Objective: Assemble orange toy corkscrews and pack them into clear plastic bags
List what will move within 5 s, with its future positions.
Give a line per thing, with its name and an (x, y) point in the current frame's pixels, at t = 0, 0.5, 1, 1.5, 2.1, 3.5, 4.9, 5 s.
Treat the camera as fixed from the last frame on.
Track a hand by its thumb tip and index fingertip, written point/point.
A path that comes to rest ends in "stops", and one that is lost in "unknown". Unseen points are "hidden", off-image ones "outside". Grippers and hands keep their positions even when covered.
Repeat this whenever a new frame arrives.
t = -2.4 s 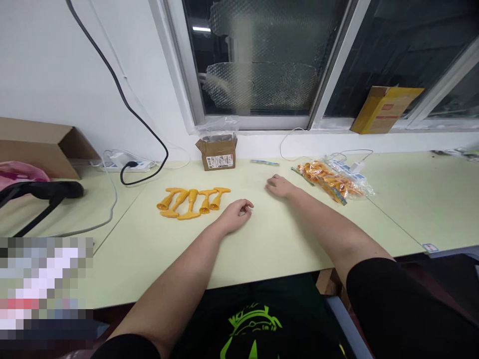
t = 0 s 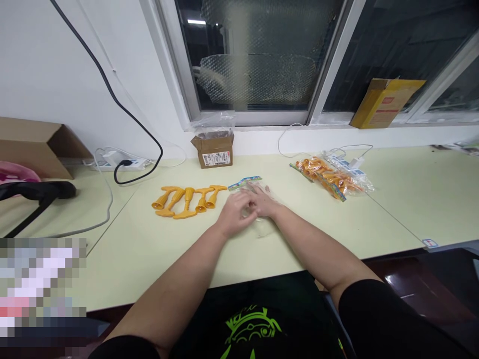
clear plastic bag with blue header: (253, 201) (258, 204) (243, 188) (238, 183) (236, 183) (240, 184) (237, 191) (237, 191)
orange toy corkscrew: (213, 195) (216, 193) (218, 187) (240, 185) (264, 184) (247, 187) (242, 186) (242, 186)
orange toy corkscrew: (202, 199) (202, 199) (202, 199) (202, 199) (202, 199) (202, 199) (207, 192) (210, 190)
left hand: (256, 209)/(255, 207) (217, 200)/(219, 194) (218, 189)/(219, 184) (236, 189)/(232, 188) (240, 199)/(238, 192) (234, 195)/(236, 195) (211, 203)/(212, 194) (209, 199)/(211, 191)
right hand: (245, 206)/(242, 189) (251, 207)/(253, 194) (252, 200)/(246, 192) (251, 196)/(253, 180) (266, 178)/(271, 177) (255, 192)/(251, 191) (252, 203)/(247, 195) (252, 202)/(246, 197)

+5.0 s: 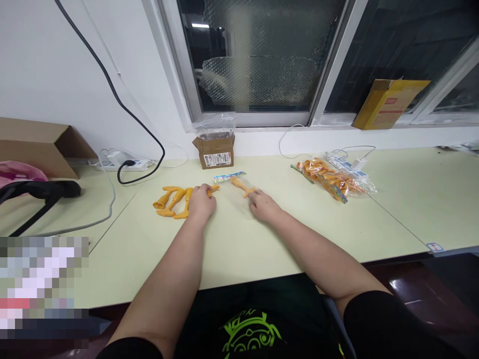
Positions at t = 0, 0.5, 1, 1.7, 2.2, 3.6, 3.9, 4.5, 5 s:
orange toy corkscrew: (210, 190) (236, 188) (269, 179) (260, 209) (246, 192) (246, 179) stops
orange toy corkscrew: (188, 201) (188, 201) (188, 201) (188, 201) (188, 201) (212, 190) (225, 190) (242, 201) (242, 194)
left hand: (210, 199)/(212, 192) (235, 188)/(229, 186) (251, 201)/(247, 191) (240, 193)/(240, 195) (242, 200)/(245, 198) (216, 184)/(209, 181) (230, 188)/(223, 183) (243, 198)/(241, 190) (238, 196)/(232, 189)
right hand: (252, 203)/(247, 198) (254, 194)/(255, 179) (281, 174)/(280, 173) (271, 204)/(265, 206) (250, 199)/(245, 191) (244, 205)/(241, 200) (242, 208)/(238, 200) (253, 192)/(255, 187) (254, 198)/(254, 189)

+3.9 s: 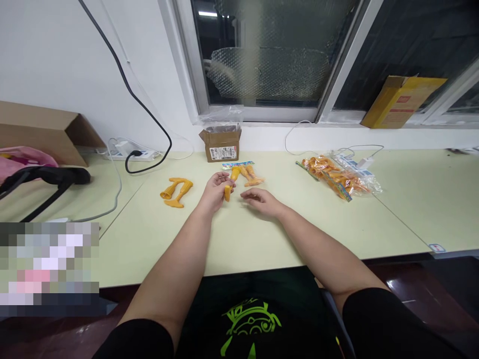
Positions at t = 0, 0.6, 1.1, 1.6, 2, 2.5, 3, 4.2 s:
orange toy corkscrew: (231, 182) (247, 194) (248, 187) (255, 190) (251, 180) (272, 174) (258, 190) (250, 185)
left hand: (235, 181)/(228, 176) (248, 192)/(246, 184) (244, 189)/(237, 183) (250, 195)/(247, 191) (250, 191)/(243, 189) (250, 197)/(246, 187) (243, 190)/(244, 190) (249, 199)/(254, 196)
right hand: (246, 202)/(243, 193) (258, 186)/(260, 181) (259, 192)/(259, 183) (261, 184)/(261, 190) (262, 186)/(257, 184) (269, 178)/(268, 177) (256, 196)/(255, 188) (252, 190)/(259, 184)

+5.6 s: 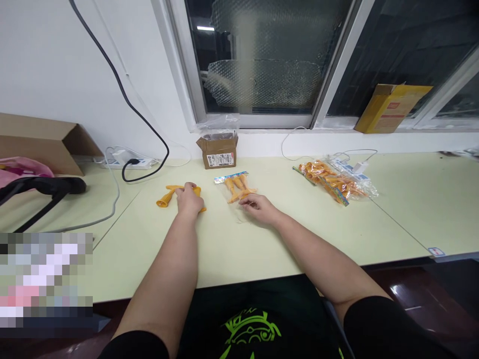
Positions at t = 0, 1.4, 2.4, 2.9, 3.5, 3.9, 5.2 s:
orange toy corkscrew: (195, 194) (235, 188) (274, 199) (247, 199) (241, 194) hidden hidden
left hand: (200, 202)/(196, 188) (236, 188)/(226, 177) (248, 205)/(246, 193) (240, 195)/(241, 194) (239, 203)/(243, 194) (244, 201)/(250, 197) (190, 194)/(184, 187)
right hand: (245, 207)/(238, 205) (249, 201)/(243, 197) (277, 184)/(275, 190) (251, 213)/(242, 208) (251, 200)/(242, 192) (247, 200)/(242, 196) (251, 207)/(246, 200)

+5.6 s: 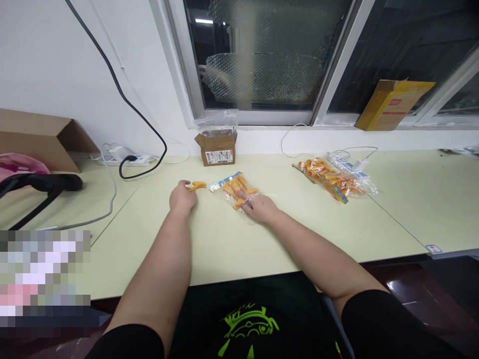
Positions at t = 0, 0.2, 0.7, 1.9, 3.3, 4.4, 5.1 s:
orange toy corkscrew: (192, 186) (201, 181) (213, 176) (242, 201) (249, 197) hidden hidden
left hand: (196, 191)/(191, 184) (204, 182)/(200, 175) (214, 179)/(213, 175) (246, 198)/(246, 199) (245, 195)/(246, 195) (249, 199)/(251, 198) (242, 195)/(244, 194)
right hand: (244, 206)/(238, 194) (243, 209)/(240, 191) (245, 207)/(241, 190) (255, 200)/(253, 193) (254, 203)/(250, 202) unknown

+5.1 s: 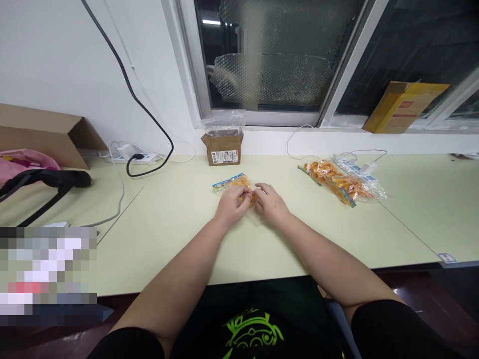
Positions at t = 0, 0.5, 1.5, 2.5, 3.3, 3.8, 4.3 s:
clear plastic bag with blue header: (238, 190) (242, 195) (241, 200) (245, 230) (249, 203) (248, 206) (252, 217)
left hand: (248, 196)/(250, 195) (227, 189)/(226, 183) (231, 184)/(226, 188) (254, 209)/(243, 211) (243, 188)/(242, 181) (238, 181)/(238, 184) (240, 183)/(241, 183)
right hand: (254, 199)/(250, 195) (257, 197)/(250, 189) (255, 198)/(257, 197) (259, 196)/(258, 197) (264, 186)/(260, 183) (267, 183)/(259, 183) (267, 184)/(261, 186)

